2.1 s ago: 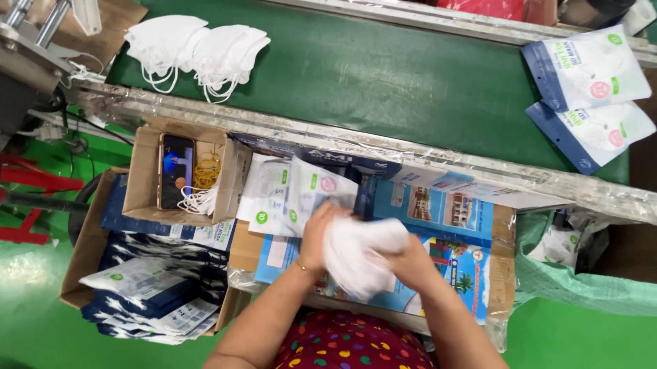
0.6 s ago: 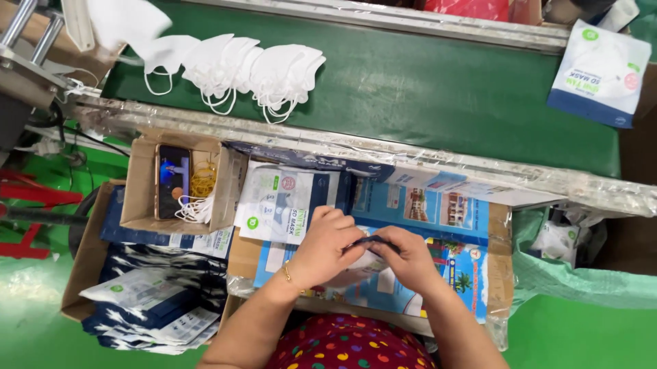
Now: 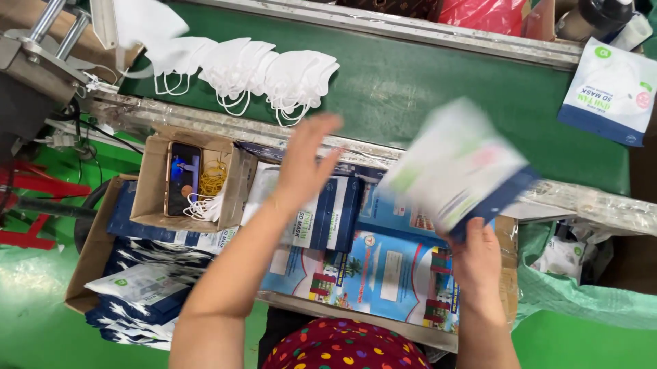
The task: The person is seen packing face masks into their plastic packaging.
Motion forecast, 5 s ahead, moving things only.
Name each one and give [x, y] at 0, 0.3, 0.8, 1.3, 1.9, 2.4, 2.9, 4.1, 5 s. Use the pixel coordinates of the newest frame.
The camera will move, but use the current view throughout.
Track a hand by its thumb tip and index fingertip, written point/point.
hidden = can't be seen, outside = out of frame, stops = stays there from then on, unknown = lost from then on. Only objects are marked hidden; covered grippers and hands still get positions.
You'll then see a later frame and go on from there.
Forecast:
stack of white masks: [300, 79] [304, 69] [411, 217] [393, 214] [392, 238] [489, 301] [376, 277] hidden hidden
stack of white masks: [237, 67] [237, 67] [237, 67] [237, 67] [237, 67] [237, 67] [237, 67] [237, 67] [308, 80]
white and blue mask pouch: [458, 169] [599, 112] [599, 112] [599, 112] [599, 112] [599, 112] [599, 112] [599, 112] hidden
white and blue mask pouch: [316, 212] [316, 212] [316, 212] [316, 212] [316, 212] [316, 212] [298, 211] [357, 271] [587, 112]
left hand: [341, 151]/[339, 121] [298, 93]/[294, 55] [385, 232]/[394, 218] [379, 234]/[383, 219] [380, 242]/[388, 202] [321, 218]/[319, 199] [330, 212]/[321, 213] [372, 266]/[372, 253] [325, 113]/[306, 65]
right hand: [460, 222]/[448, 220] [439, 229]/[428, 219] [419, 239]/[428, 211] [423, 236]/[438, 225] [381, 259]/[396, 224] [425, 260]/[421, 249] [391, 271]/[388, 257] [380, 276]/[379, 271] [449, 224]/[439, 212]

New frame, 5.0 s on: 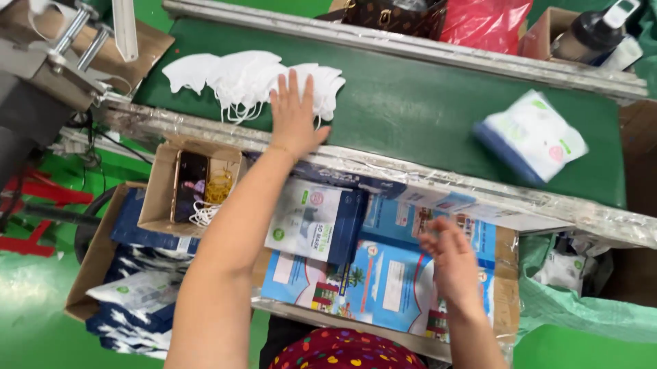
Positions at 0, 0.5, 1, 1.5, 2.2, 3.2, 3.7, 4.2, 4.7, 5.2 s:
stack of white masks: [311, 90] [411, 209] [395, 254] [441, 227] [386, 241] hidden hidden hidden hidden hidden
stack of white masks: [246, 79] [246, 79] [246, 79] [246, 79] [246, 79] [246, 79] [246, 79] [246, 79] [253, 71] [372, 175]
white and blue mask pouch: [313, 221] [313, 221] [313, 221] [313, 221] [347, 215] [360, 279] [360, 276] [362, 270] [610, 104] [610, 104]
left hand: [327, 122]/[310, 76] [384, 222]/[390, 208] [383, 254]/[405, 220] [335, 227]/[334, 211] [363, 245]/[357, 244] [372, 278]/[368, 263] [364, 264]/[361, 261] [361, 246]/[352, 248] [273, 98]/[242, 58] [343, 189]/[353, 177]
right hand: [447, 232]/[438, 220] [420, 238]/[428, 209] [382, 263]/[386, 242] [440, 237]/[446, 227] [390, 232]/[397, 233] [379, 286]/[376, 279] [374, 273]/[372, 254] [387, 273]/[391, 273] [436, 237]/[425, 229] [442, 225]/[423, 201]

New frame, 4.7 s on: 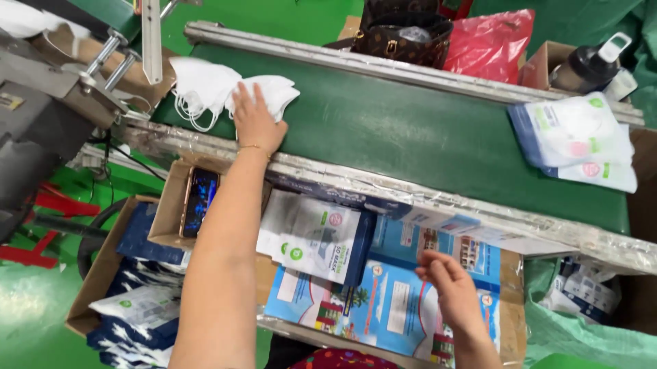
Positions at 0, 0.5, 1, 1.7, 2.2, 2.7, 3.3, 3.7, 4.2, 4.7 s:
stack of white masks: [267, 96] [379, 198] [408, 266] [399, 254] [416, 272] [410, 269] [514, 355] [448, 291] [369, 282] [396, 268]
white and blue mask pouch: [323, 240] [323, 240] [323, 240] [323, 240] [323, 240] [323, 240] [323, 240] [316, 236] [366, 237] [368, 249]
left hand: [283, 122]/[257, 84] [349, 211]/[359, 200] [380, 262]/[388, 251] [384, 259]/[380, 240] [399, 296]/[408, 243] [388, 279]/[401, 234] [339, 250]/[338, 231] [336, 240]/[328, 240] [368, 273]/[363, 261] [375, 271]/[369, 269]
right hand: [439, 261]/[428, 253] [446, 250]/[427, 225] [409, 276]/[420, 251] [417, 287]/[429, 281] [405, 284]/[416, 268] [395, 286]/[404, 260] [433, 294]/[430, 282] [441, 277]/[437, 273] [373, 282]/[379, 267] [379, 291]/[374, 284]

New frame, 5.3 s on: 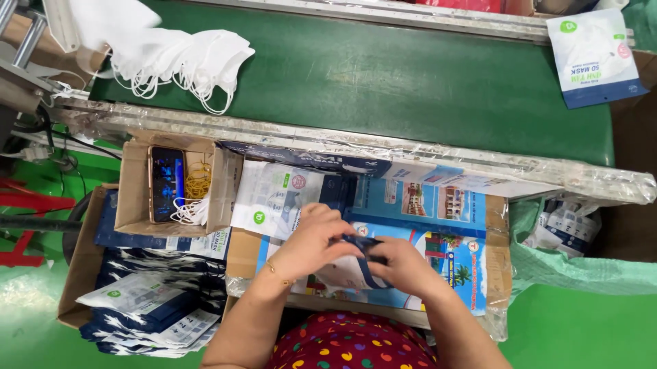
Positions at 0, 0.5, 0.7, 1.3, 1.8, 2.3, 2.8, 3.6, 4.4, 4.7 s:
stack of white masks: [216, 60] [216, 60] [216, 60] [216, 60] [270, 54] [393, 192] [396, 231] [426, 223] [388, 222] [382, 221]
white and blue mask pouch: [349, 264] [350, 261] [352, 259] [380, 201] [570, 75] stops
white and blue mask pouch: [287, 200] [287, 200] [287, 200] [287, 200] [287, 200] [287, 200] [287, 200] [277, 200] [327, 208] [328, 210]
left hand: [358, 258]/[355, 240] [353, 248]/[354, 243] [358, 251]/[358, 241] [315, 191]/[311, 178] [278, 83]/[264, 49] [378, 218]/[383, 184] [384, 240]/[400, 201] [325, 201]/[316, 200] [364, 233]/[358, 231] [365, 231]/[358, 228]
right hand: [368, 271]/[367, 263] [368, 252]/[363, 243] [369, 251]/[366, 245] [436, 213]/[430, 216] [396, 217]/[397, 211] [404, 211]/[408, 191] [380, 246]/[389, 211] [440, 218]/[434, 211] [383, 222]/[385, 213] [377, 225]/[382, 215]

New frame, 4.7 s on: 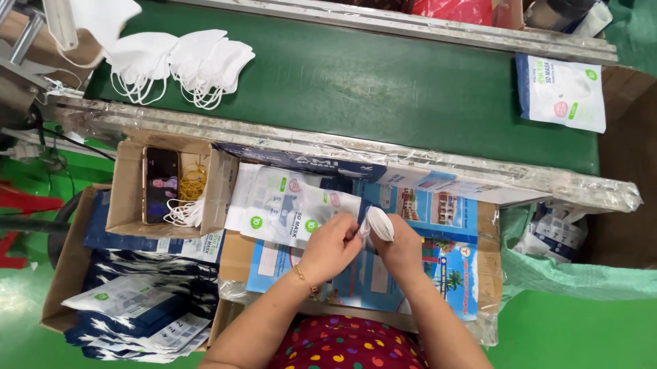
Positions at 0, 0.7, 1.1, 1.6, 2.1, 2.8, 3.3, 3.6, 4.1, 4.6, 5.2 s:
stack of white masks: [210, 63] [210, 63] [210, 63] [210, 63] [210, 63] [252, 48] [397, 207] [392, 229] [501, 289] [395, 236] [382, 230]
white and blue mask pouch: [326, 213] [333, 232] [347, 249] [349, 257] [341, 257] [562, 94] stops
white and blue mask pouch: [269, 203] [269, 203] [269, 203] [269, 203] [269, 203] [269, 203] [269, 203] [269, 203] [269, 203] [284, 206] [328, 210]
left hand: [359, 235]/[352, 232] [364, 239]/[356, 206] [340, 210]/[335, 213] [357, 243]/[355, 236] [343, 223]/[337, 217] [248, 70]/[243, 65] [370, 217]/[362, 165] [380, 238]/[391, 191] [321, 216]/[318, 195] [331, 207]/[321, 210] [359, 243]/[352, 242]
right hand: [371, 229]/[376, 219] [374, 250]/[368, 241] [371, 256]/[361, 240] [363, 257]/[361, 232] [390, 244]/[388, 242] [401, 220]/[392, 212] [402, 226]/[411, 207] [379, 249]/[395, 212] [425, 238]/[420, 227] [401, 241]/[401, 231] [377, 229]/[382, 223]

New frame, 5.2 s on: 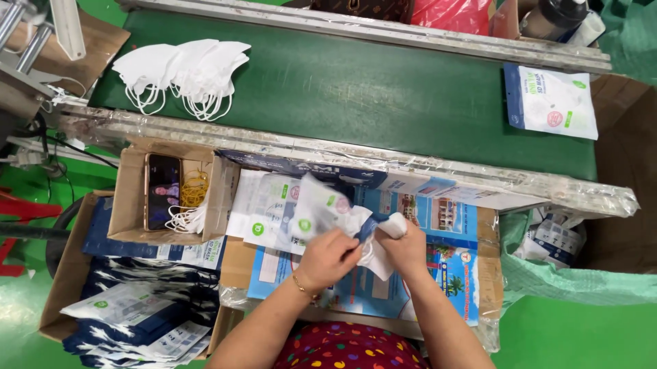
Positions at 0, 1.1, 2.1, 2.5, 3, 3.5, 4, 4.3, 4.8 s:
stack of white masks: [208, 69] [208, 69] [208, 69] [208, 69] [227, 47] [389, 211] [384, 217] [383, 236] [380, 235]
white and blue mask pouch: [331, 213] [347, 273] [330, 269] [474, 120] [590, 79] stops
left hand: [360, 247]/[352, 246] [355, 238]/[346, 233] [349, 246]/[346, 241] [265, 124]/[246, 98] [222, 81]/[224, 63] [367, 228]/[379, 214] [369, 238]/[359, 179] [373, 251]/[385, 202] [365, 248]/[380, 211]
right hand: [377, 233]/[381, 227] [369, 269]/[359, 254] [379, 255]/[384, 253] [451, 205]/[440, 195] [410, 226]/[401, 217] [396, 229]/[416, 186] [395, 234]/[404, 212] [367, 251]/[380, 215] [367, 254]/[382, 217]

